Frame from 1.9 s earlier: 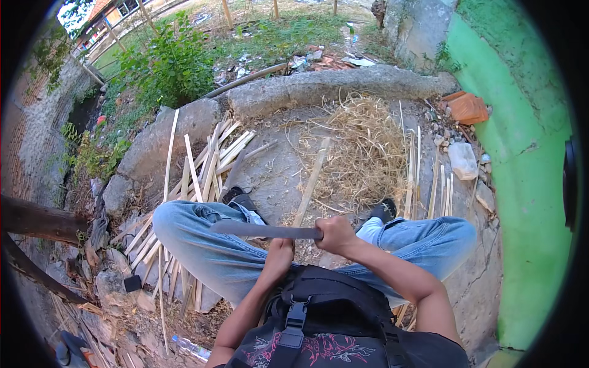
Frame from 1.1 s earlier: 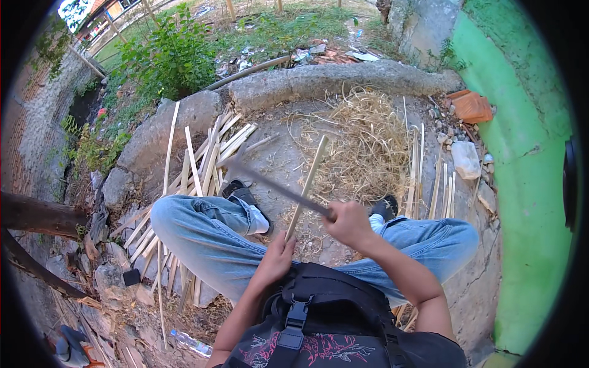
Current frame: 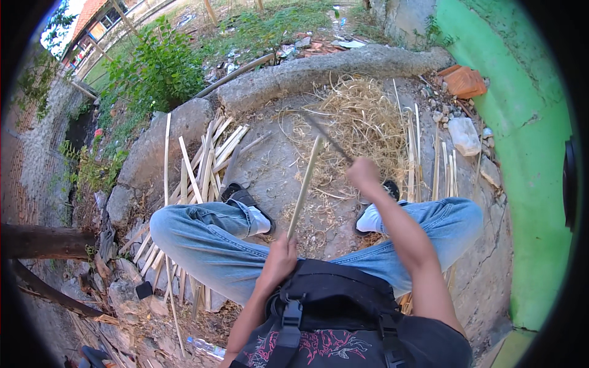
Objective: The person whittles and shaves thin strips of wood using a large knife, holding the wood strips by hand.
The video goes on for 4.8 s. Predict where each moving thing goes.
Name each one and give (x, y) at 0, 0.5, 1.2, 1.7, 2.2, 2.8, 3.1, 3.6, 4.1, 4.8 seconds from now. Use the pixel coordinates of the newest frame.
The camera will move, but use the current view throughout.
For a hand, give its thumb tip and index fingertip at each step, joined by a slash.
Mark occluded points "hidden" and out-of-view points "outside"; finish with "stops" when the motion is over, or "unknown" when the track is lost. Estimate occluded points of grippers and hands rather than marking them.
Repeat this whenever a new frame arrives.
large dark-bladed knife: (329, 140) (340, 144) (309, 148) (382, 147) (312, 152) (308, 175) (297, 175) (298, 170) (283, 191) (341, 129)
left hand: (295, 234)/(293, 241) (290, 227)/(295, 245) (281, 223)/(286, 242) (288, 223)/(291, 244) (295, 229)/(297, 237) stops
right hand: (351, 168)/(354, 170) (341, 165)/(346, 171) (338, 171)/(342, 169) (370, 159)/(370, 164) (335, 176)/(343, 182) (335, 185)/(340, 185) (329, 194)/(334, 193) (331, 188)/(334, 188) (322, 201)/(327, 198) (348, 159)/(353, 167)

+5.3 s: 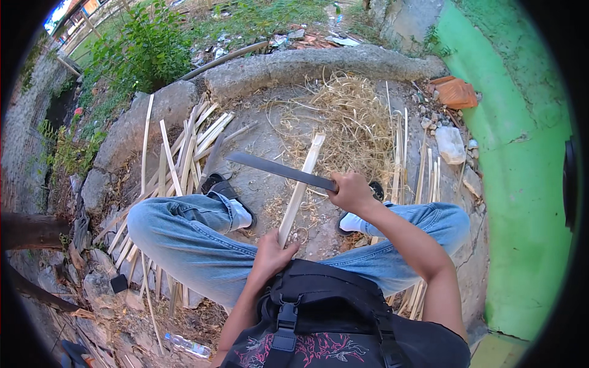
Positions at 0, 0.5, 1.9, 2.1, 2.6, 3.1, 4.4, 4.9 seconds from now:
large dark-bladed knife: (286, 173) (349, 138) (247, 216) (255, 207) (352, 132) (257, 215) (405, 117) (272, 179)
long flat bamboo strip: (295, 199) (292, 203) (283, 194) (283, 198) (277, 195) (295, 198) (332, 198) (288, 188)
left hand: (295, 239)/(287, 238) (294, 242)/(285, 239) (276, 234)/(275, 233) (275, 237)/(274, 235) (264, 229)/(271, 243) (277, 224)/(279, 239) (296, 246)/(290, 256) (276, 210)/(283, 221)
right hand: (330, 186)/(336, 183) (348, 159)/(351, 163) (297, 225)/(304, 221) (305, 212)/(310, 209) (347, 154)/(351, 159) (307, 219)/(312, 217) (388, 117)/(378, 128) (312, 202)/(321, 202)

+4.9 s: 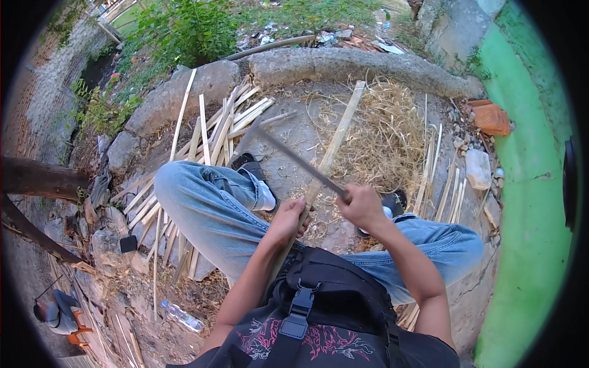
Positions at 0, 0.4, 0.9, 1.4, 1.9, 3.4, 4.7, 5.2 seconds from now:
large dark-bladed knife: (305, 165) (286, 193) (378, 145) (305, 174) (404, 135) (395, 136) (308, 173) (401, 140)
long flat bamboo strip: (318, 177) (312, 181) (313, 188) (314, 185) (318, 184) (324, 186) (324, 193) (330, 188)
left hand: (303, 195)/(308, 207) (297, 196)/(303, 211) (298, 199)/(303, 214) (299, 199)/(303, 212) (307, 203)/(307, 214) (307, 206)/(308, 224) stops
right hand: (340, 194)/(347, 196) (324, 214)/(332, 211) (374, 165)/(377, 172) (338, 203)/(345, 204) (394, 162)/(397, 171) (384, 163)/(385, 169) (344, 202)/(351, 204) (390, 164)/(393, 170)

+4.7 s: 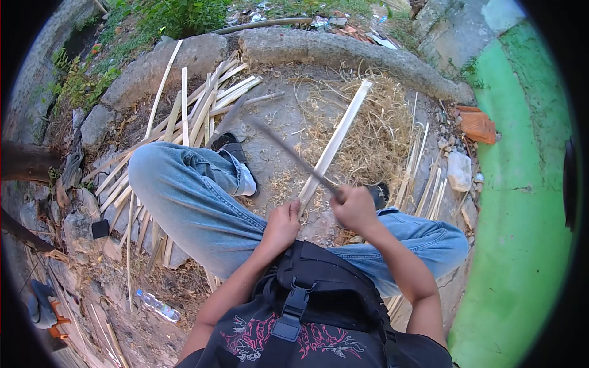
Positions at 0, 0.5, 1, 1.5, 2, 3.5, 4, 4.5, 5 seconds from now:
large dark-bladed knife: (298, 160) (392, 134) (296, 165) (404, 130) (283, 183) (344, 127) (343, 135) (317, 143) (358, 123)
long flat bamboo strip: (313, 182) (320, 178) (313, 178) (315, 174) (312, 173) (320, 166) (314, 166) (313, 162) (318, 161)
left hand: (297, 198)/(294, 211) (298, 199)/(296, 210) (296, 197)/(295, 212) (295, 195)/(297, 214) (295, 199)/(291, 211) (291, 204)/(286, 214) (288, 203)/(284, 215) (283, 204)/(281, 216) (283, 207)/(281, 220)
right hand: (334, 193)/(340, 196) (378, 158)/(380, 164) (332, 193)/(338, 194) (388, 152)/(388, 158) (329, 206)/(337, 206) (356, 165)/(359, 167) (359, 161)/(362, 163) (360, 157)/(364, 159) (369, 155)/(373, 157)

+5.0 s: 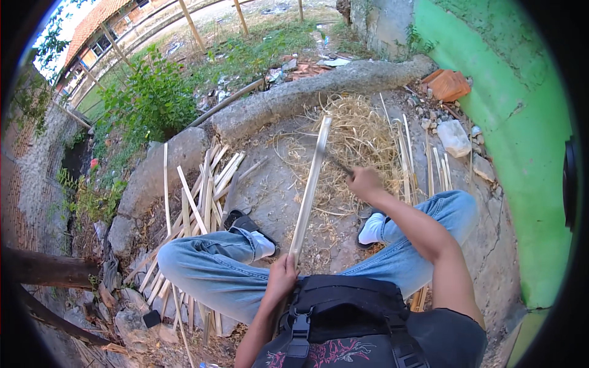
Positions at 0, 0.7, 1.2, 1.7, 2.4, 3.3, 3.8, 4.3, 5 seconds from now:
large dark-bladed knife: (329, 156) (298, 199) (286, 211) (294, 194) (360, 120) (294, 213) (294, 214) (324, 172) (359, 127)
long flat bamboo strip: (306, 206) (305, 209) (302, 210) (306, 208) (308, 211) (301, 211) (302, 211) (308, 212) (317, 211)
left hand: (292, 255)/(295, 266) (292, 254)/(293, 261) (291, 250)/(293, 258) (293, 251)/(293, 261) (294, 248)/(298, 258) (296, 237)/(302, 244) (298, 239)/(303, 247) (304, 242)/(308, 250) (307, 244)/(313, 250)
right hand: (351, 178)/(357, 178) (339, 200)/(342, 196) (330, 214)/(333, 212) (335, 201)/(337, 199) (361, 155)/(364, 163) (321, 232)/(343, 230) (321, 227)/(341, 224) (336, 191)/(354, 196) (368, 143)/(378, 167)

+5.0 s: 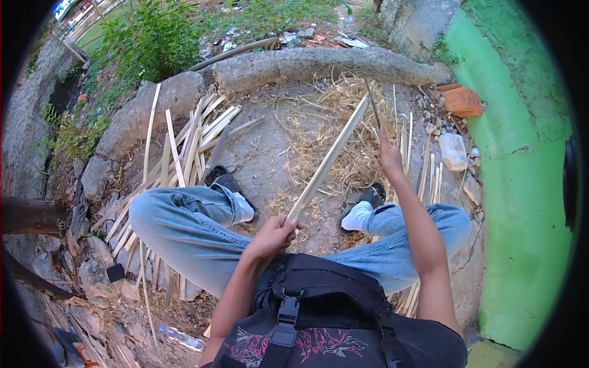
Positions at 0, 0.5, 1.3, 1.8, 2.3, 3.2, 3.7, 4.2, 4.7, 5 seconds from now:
large dark-bladed knife: (375, 110) (362, 111) (323, 155) (282, 181) (310, 150) (336, 138) (382, 99) (386, 114) (379, 130) (282, 206)
long flat bamboo strip: (313, 186) (311, 189) (304, 182) (299, 182) (301, 181) (309, 172) (317, 168) (293, 210) (300, 221) (299, 212)
left hand: (296, 219)/(300, 226) (295, 219)/(302, 223) (288, 211)/(289, 222) (287, 209)/(289, 219) (286, 210)/(291, 218) (286, 212)/(291, 222) (275, 230)/(280, 241) (232, 271)/(232, 270) (282, 259)/(274, 250) (276, 253)/(271, 253)
right hand: (379, 129)/(382, 156) (355, 143)/(363, 159) (340, 165)/(350, 172) (326, 196)/(330, 194) (332, 185)/(336, 186) (344, 166)/(348, 169) (374, 131)/(374, 142) (352, 157)/(357, 173) (352, 192)/(355, 206) (328, 238)/(337, 236)

